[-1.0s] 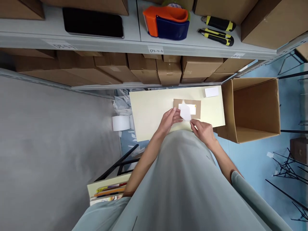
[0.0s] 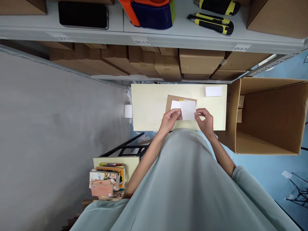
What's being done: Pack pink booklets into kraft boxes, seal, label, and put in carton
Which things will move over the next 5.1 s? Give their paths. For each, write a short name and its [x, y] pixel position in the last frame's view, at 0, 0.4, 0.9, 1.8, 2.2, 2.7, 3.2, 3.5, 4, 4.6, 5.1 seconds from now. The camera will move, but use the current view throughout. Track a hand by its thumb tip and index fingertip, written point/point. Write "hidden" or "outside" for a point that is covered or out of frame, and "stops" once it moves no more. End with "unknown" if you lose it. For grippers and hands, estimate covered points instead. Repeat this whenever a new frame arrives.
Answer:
white adhesive label: [188, 110] [193, 103] [186, 99] [181, 109] [181, 106] stops
left hand: [182, 111]/[181, 111] [177, 113]/[176, 115] [175, 114]/[174, 115] [178, 110]/[176, 113] [176, 108]/[177, 111] [176, 107]/[177, 110] [176, 107]/[176, 111] [178, 112]/[176, 112] [180, 109]/[176, 110] [181, 115]/[177, 112] [175, 104]/[175, 111]
right hand: [195, 112]/[196, 115] [199, 104]/[201, 107] [189, 97]/[192, 99] [185, 108]/[187, 110] [186, 103]/[187, 106] [186, 103]/[186, 106] [186, 104]/[187, 106] [188, 109]/[188, 106] [183, 104]/[187, 105] [187, 113]/[187, 106] [183, 101]/[186, 105]

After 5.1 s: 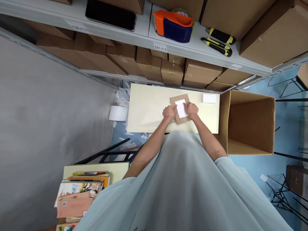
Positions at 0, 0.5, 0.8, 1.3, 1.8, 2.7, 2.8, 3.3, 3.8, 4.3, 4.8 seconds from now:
orange and blue tape dispenser: [173, 26] [173, 26] [173, 26] [173, 26] [173, 26] [172, 26] [171, 28] [174, 40] [183, 112] [186, 117] [185, 121]
left hand: [177, 106]/[176, 113] [180, 120]/[176, 120] [171, 110]/[169, 104] [167, 103]/[168, 102] [162, 115]/[162, 115] [170, 54]/[171, 46] [170, 58]/[173, 50] [160, 77]/[162, 71] [172, 108]/[173, 105] [176, 111]/[177, 108] [177, 114]/[178, 113]
right hand: [184, 104]/[186, 108] [187, 114]/[188, 112] [188, 117]/[196, 115] [184, 121]/[185, 118] [188, 114]/[188, 108] [172, 37]/[178, 24] [171, 39]/[177, 27] [169, 54]/[178, 47] [180, 119]/[184, 114] [182, 125]/[187, 120] [182, 130]/[187, 126]

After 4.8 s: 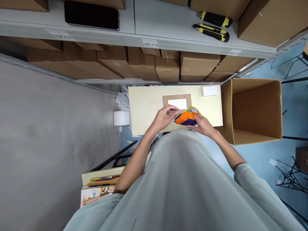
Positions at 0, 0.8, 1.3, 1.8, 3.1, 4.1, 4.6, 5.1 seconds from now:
small kraft box: [177, 104] [177, 104] [177, 104] [177, 104] [177, 102] [186, 104] [187, 104] [181, 104]
white adhesive label: [178, 104] [178, 104] [178, 104] [178, 104] [176, 102] [184, 103] [185, 103] [181, 101]
orange and blue tape dispenser: [187, 117] [193, 125] [209, 127] [207, 111] [200, 106] [204, 117] [202, 102] [196, 112]
left hand: [179, 112]/[179, 111] [181, 125]/[181, 124] [196, 132]/[198, 132] [188, 121]/[187, 122] [176, 111]/[167, 111] [194, 106]/[192, 102] [194, 109]/[192, 104] [183, 102]/[171, 98]
right hand: [186, 127]/[191, 122] [190, 134]/[195, 130] [211, 133]/[214, 132] [207, 117]/[209, 115] [200, 111]/[201, 107] [205, 120]/[205, 117] [205, 106]/[204, 103] [198, 115]/[197, 112]

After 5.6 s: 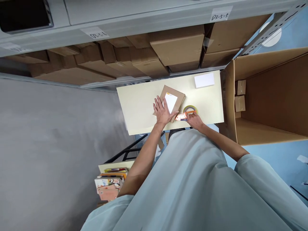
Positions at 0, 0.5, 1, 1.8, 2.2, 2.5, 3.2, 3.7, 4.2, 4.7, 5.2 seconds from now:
small kraft box: [170, 103] [170, 103] [175, 106] [166, 103] [165, 103] [165, 104] [171, 110] [172, 110] [173, 112] stops
white adhesive label: [170, 102] [171, 102] [176, 105] [166, 103] [165, 103] [163, 101] [171, 108] [172, 107] [174, 109] [173, 113] [173, 113]
orange and blue tape dispenser: [187, 114] [193, 117] [209, 96] [191, 109] [188, 113] [189, 115] [200, 105] [198, 111] [198, 94] [102, 8] outside
left hand: [179, 111]/[164, 97] [180, 113]/[166, 98] [182, 119]/[173, 100] [176, 110]/[172, 96] [171, 93]/[153, 94] [172, 95]/[155, 94] [182, 110]/[171, 98] [183, 109]/[171, 98] [180, 107]/[172, 97] [109, 60]/[103, 32] [86, 27]/outside
right hand: [189, 119]/[188, 115] [195, 123]/[194, 117] [211, 101]/[212, 97] [193, 115]/[192, 111] [192, 117]/[188, 113] [192, 120]/[189, 117] [201, 112]/[203, 107] [196, 116]/[200, 111] [194, 100]/[202, 93] [114, 37]/[118, 13] outside

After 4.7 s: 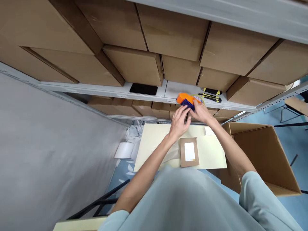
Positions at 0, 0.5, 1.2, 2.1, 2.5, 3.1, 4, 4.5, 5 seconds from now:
small kraft box: [189, 152] [189, 152] [189, 152] [186, 151] [186, 151] [186, 150] [191, 148] [188, 145] [188, 150]
orange and blue tape dispenser: [189, 101] [185, 91] [185, 94] stops
left hand: [189, 118]/[191, 109] [182, 106]/[184, 96] [181, 157]/[176, 151] [185, 160]/[182, 157] stops
right hand: [190, 110]/[192, 103] [186, 96]/[187, 92] [210, 149]/[206, 147] [199, 158]/[197, 156] [198, 158]/[197, 158] [199, 153]/[198, 155] [200, 157]/[200, 150] [197, 157]/[194, 149] [193, 165]/[193, 154]

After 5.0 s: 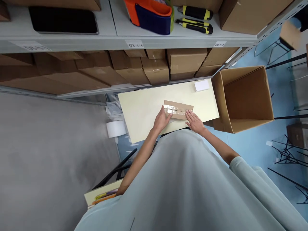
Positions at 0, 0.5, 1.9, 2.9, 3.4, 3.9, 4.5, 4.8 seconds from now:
small kraft box: [178, 110] [177, 111] [234, 114] [219, 115] [219, 114] [219, 114] hidden hidden
left hand: [172, 113]/[164, 104] [169, 112]/[166, 106] [232, 114]/[230, 113] [217, 117]/[216, 116] unknown
right hand: [186, 122]/[184, 112] [189, 115]/[191, 109] [240, 113]/[239, 114] [222, 116]/[223, 116] [221, 114]/[220, 115] [235, 105]/[232, 105] [212, 113]/[207, 109] [181, 139]/[177, 133]

